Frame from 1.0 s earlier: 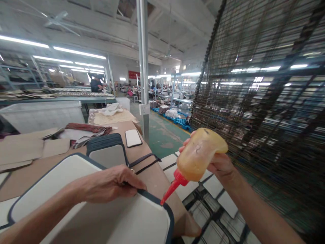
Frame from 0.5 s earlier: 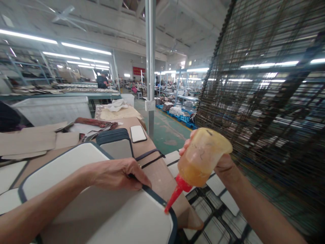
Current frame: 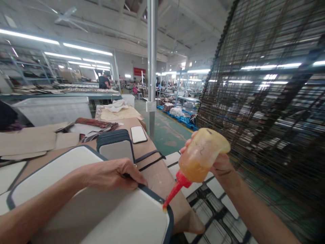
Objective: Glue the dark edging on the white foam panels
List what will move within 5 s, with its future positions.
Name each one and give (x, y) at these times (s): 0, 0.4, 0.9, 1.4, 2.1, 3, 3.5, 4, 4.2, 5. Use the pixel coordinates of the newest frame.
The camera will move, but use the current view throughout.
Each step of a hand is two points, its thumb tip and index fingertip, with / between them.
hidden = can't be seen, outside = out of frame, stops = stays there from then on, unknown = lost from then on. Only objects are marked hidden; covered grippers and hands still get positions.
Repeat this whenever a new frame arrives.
glue squeeze bottle with red nozzle: (199, 158) (202, 154) (200, 156) (197, 158) (196, 163) (195, 169) (195, 170) (198, 167) (199, 164) (195, 155)
white foam panel with dark edging: (107, 217) (103, 211) (98, 206) (94, 203) (89, 208) (88, 213) (88, 207) (101, 198) (112, 191) (130, 188)
left hand: (138, 188)/(148, 198) (135, 183)/(140, 193) (131, 175)/(140, 180) (129, 170)/(137, 175) (125, 169)/(133, 171) (124, 166)/(133, 165) (122, 163)/(129, 160) (121, 157)/(125, 153) (123, 157)/(126, 152) (130, 159)/(132, 157)
right hand: (210, 154)/(195, 135) (211, 155)/(200, 136) (209, 155)/(200, 138) (207, 157)/(197, 139) (204, 163)/(195, 145) (202, 170)/(193, 151) (202, 172)/(193, 155) (204, 168)/(204, 150) (203, 164)/(207, 153) (199, 155)/(202, 147)

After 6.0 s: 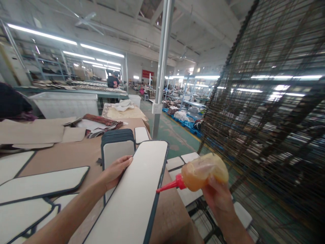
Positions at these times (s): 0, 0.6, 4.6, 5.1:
glue squeeze bottle with red nozzle: (201, 173) (208, 180) (165, 196) (191, 185)
white foam panel with dark edging: (132, 197) (135, 190) (123, 172) (109, 175)
left hand: (139, 159)/(137, 159) (145, 148)/(143, 149) (140, 151)/(145, 134) (130, 153)/(140, 143)
right hand: (209, 174)/(207, 165) (216, 182)/(213, 167) (177, 194)/(165, 182) (202, 183)/(195, 172)

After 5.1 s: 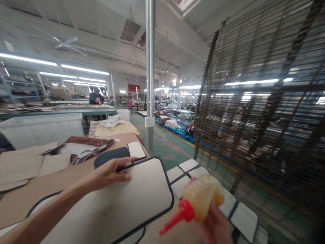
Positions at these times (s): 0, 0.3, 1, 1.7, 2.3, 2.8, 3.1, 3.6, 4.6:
glue squeeze bottle with red nozzle: (200, 199) (202, 166) (196, 171) (199, 184) (199, 191) (201, 189) (202, 189) (201, 188) (209, 176)
white foam panel with dark edging: (112, 207) (101, 224) (82, 236) (68, 243) (66, 239) (76, 226) (87, 218) (110, 211) (88, 229)
left hand: (133, 176)/(140, 162) (124, 192)/(136, 176) (115, 194)/(131, 180) (109, 189)/(125, 179) (100, 189)/(121, 178) (102, 184)/(120, 173) (107, 183)/(121, 168) (116, 184)/(126, 170) (107, 189)/(118, 172)
right hand: (211, 193)/(201, 183) (210, 164)/(208, 152) (204, 173)/(197, 147) (205, 186)/(196, 162) (205, 193)/(197, 166) (208, 192)/(204, 164) (207, 191)/(211, 168) (207, 188)/(215, 173) (219, 181)/(212, 151)

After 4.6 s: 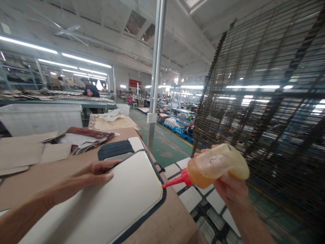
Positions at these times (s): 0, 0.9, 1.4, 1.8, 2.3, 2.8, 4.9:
glue squeeze bottle with red nozzle: (213, 167) (202, 172) (194, 171) (191, 175) (193, 181) (194, 190) (171, 192)
white foam panel with dark edging: (102, 207) (124, 196) (123, 196) (121, 199) (121, 198) (124, 195) (140, 180)
left hand: (118, 174)/(125, 160) (127, 169)/(127, 159) (127, 169)/(127, 160) (128, 165)/(129, 157) (130, 158)/(129, 151) (131, 152)/(130, 145) (142, 157)/(138, 145)
right hand: (223, 170)/(217, 145) (205, 171)/(211, 156) (199, 170)/(202, 161) (196, 175)/(198, 165) (199, 181)/(199, 167) (201, 192)/(199, 171) (179, 185)/(185, 167)

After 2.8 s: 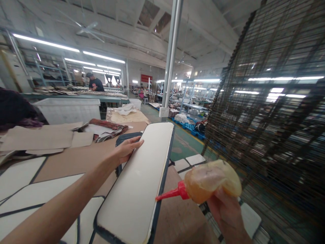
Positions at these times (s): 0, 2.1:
glue squeeze bottle with red nozzle: (208, 182) (184, 181)
white foam panel with dark edging: (140, 180) (153, 168)
left hand: (146, 142)/(145, 137) (156, 148)/(152, 136)
right hand: (215, 185)/(213, 165) (192, 176)/(198, 160)

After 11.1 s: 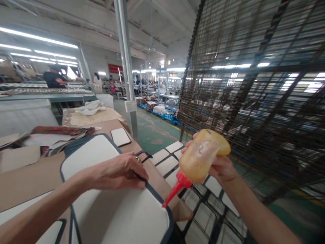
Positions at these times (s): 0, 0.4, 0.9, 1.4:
glue squeeze bottle with red nozzle: (201, 158) (200, 162) (203, 166) (207, 169)
white foam panel with dark edging: hidden (110, 206) (99, 211) (87, 204)
right hand: (208, 156)/(197, 137) (210, 160)/(197, 138) (212, 167)/(200, 142) (218, 173)/(206, 144)

